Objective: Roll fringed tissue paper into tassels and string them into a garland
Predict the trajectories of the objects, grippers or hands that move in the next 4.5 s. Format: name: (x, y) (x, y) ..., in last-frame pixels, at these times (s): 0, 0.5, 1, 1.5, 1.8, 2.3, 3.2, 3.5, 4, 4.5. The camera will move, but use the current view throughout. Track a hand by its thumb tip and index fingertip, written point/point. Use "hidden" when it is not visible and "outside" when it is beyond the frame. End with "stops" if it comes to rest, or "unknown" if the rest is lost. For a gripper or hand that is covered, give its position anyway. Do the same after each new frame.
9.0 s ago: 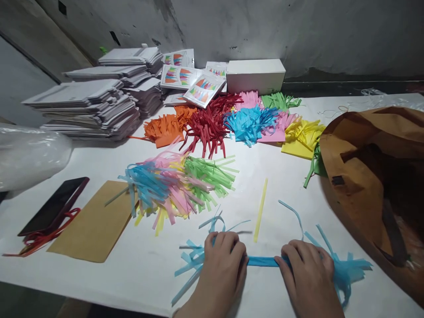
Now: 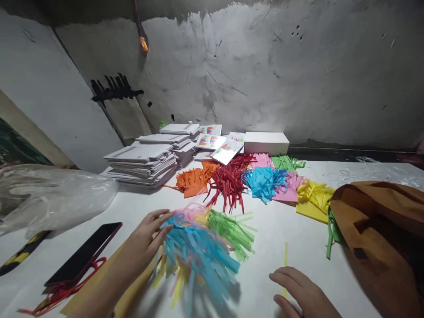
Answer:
blue fringed tissue tassel: (195, 250) (184, 235) stops
stack of folded red fringed tissue: (227, 184) (227, 181) (226, 183) (227, 180) (226, 182) (230, 182) (226, 185) (229, 161) (226, 183) (225, 185)
left hand: (170, 226)/(175, 218) (237, 196)/(236, 192) (215, 187)/(216, 182) (227, 196)/(228, 191) (225, 183)/(224, 182) (220, 158)/(220, 150) (223, 166)/(224, 163) (219, 157)/(222, 158) (218, 193)/(218, 192) (220, 202)/(219, 203)
right hand: (280, 295)/(271, 281) (238, 193)/(240, 185) (234, 178)/(235, 177) (233, 190)/(233, 186) (232, 180)/(233, 176) (239, 149)/(238, 148) (233, 164)/(236, 165) (234, 159)/(233, 155) (226, 206)/(223, 200) (223, 202)/(225, 200)

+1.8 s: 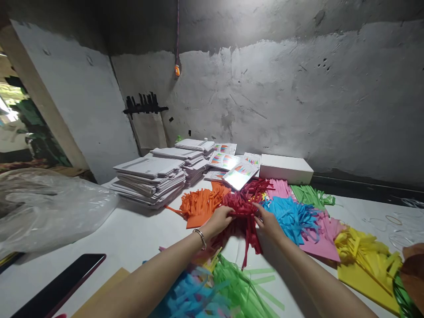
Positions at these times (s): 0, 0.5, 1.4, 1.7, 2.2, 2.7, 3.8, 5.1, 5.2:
stack of folded red fringed tissue: (242, 215) (250, 219) (246, 224) (250, 189) (242, 216) stops
left hand: (240, 215)/(239, 212) (242, 187)/(241, 175) (243, 195)/(245, 192) (239, 183)/(242, 184) (230, 227)/(230, 225) (232, 240)/(230, 240) (234, 239)/(233, 239) (237, 239)/(236, 238) (238, 239)/(236, 238)
right hand: (250, 213)/(250, 207) (264, 176)/(262, 174) (256, 195)/(258, 195) (256, 188)/(255, 183) (239, 247)/(235, 237) (235, 240)/(237, 237) (234, 248)/(236, 241) (236, 238)/(240, 240) (236, 238)/(240, 240)

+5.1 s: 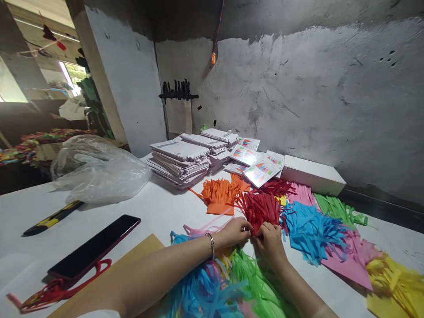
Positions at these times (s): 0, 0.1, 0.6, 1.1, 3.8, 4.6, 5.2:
left hand: (255, 234)/(253, 232) (256, 234)/(253, 232) (255, 230)/(253, 227) (256, 228)/(255, 223) unknown
right hand: (253, 232)/(257, 235) (253, 232)/(258, 236) (253, 239)/(248, 233) (254, 231)/(253, 222) unknown

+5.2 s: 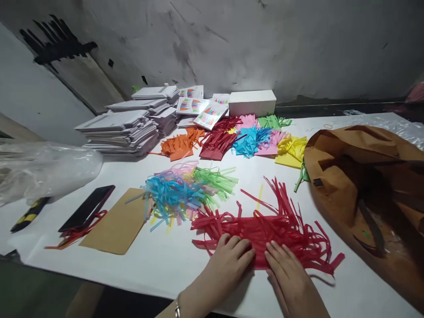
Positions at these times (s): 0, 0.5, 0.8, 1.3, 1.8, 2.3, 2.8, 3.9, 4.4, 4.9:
red fringed tissue sheet: (261, 238) (262, 240) (257, 239) (257, 249) (255, 250) (259, 253) (262, 248) (264, 252) (262, 259) (262, 256)
left hand: (252, 263)/(257, 255) (238, 256)/(248, 257) (227, 260)/(239, 256) (240, 269)/(250, 267) (237, 266)/(247, 266) (243, 255)/(247, 261) (244, 227)/(240, 235) (244, 246)/(252, 249) (244, 247)/(247, 251) (243, 250)/(248, 254)
right hand: (272, 270)/(264, 253) (321, 260)/(324, 241) (280, 261)/(263, 251) (269, 276)/(265, 264) (263, 277)/(258, 267) (274, 263)/(268, 258) (281, 235)/(281, 234) (297, 265)/(283, 251) (278, 259)/(282, 250) (257, 291)/(250, 264)

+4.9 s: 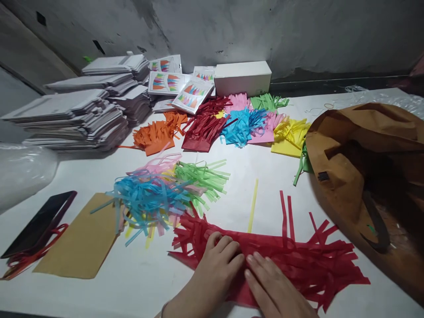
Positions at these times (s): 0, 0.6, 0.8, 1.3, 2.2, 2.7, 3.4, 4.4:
red fringed tissue sheet: (260, 265) (256, 265) (255, 267) (255, 264) (254, 267) (257, 264) (250, 264) (257, 264)
left hand: (239, 259)/(244, 263) (237, 262)/(245, 266) (241, 275)/(244, 279) (231, 248)/(235, 257) (238, 257)/(243, 263) (235, 249)/(239, 254) (242, 253)/(244, 258) (240, 252)/(244, 256)
right hand: (256, 308)/(247, 278) (275, 287)/(255, 270) (276, 285)/(257, 269) (274, 248)/(275, 260) (273, 263)/(263, 261) (275, 246)/(277, 255) (257, 257)/(250, 267) (272, 245)/(265, 254)

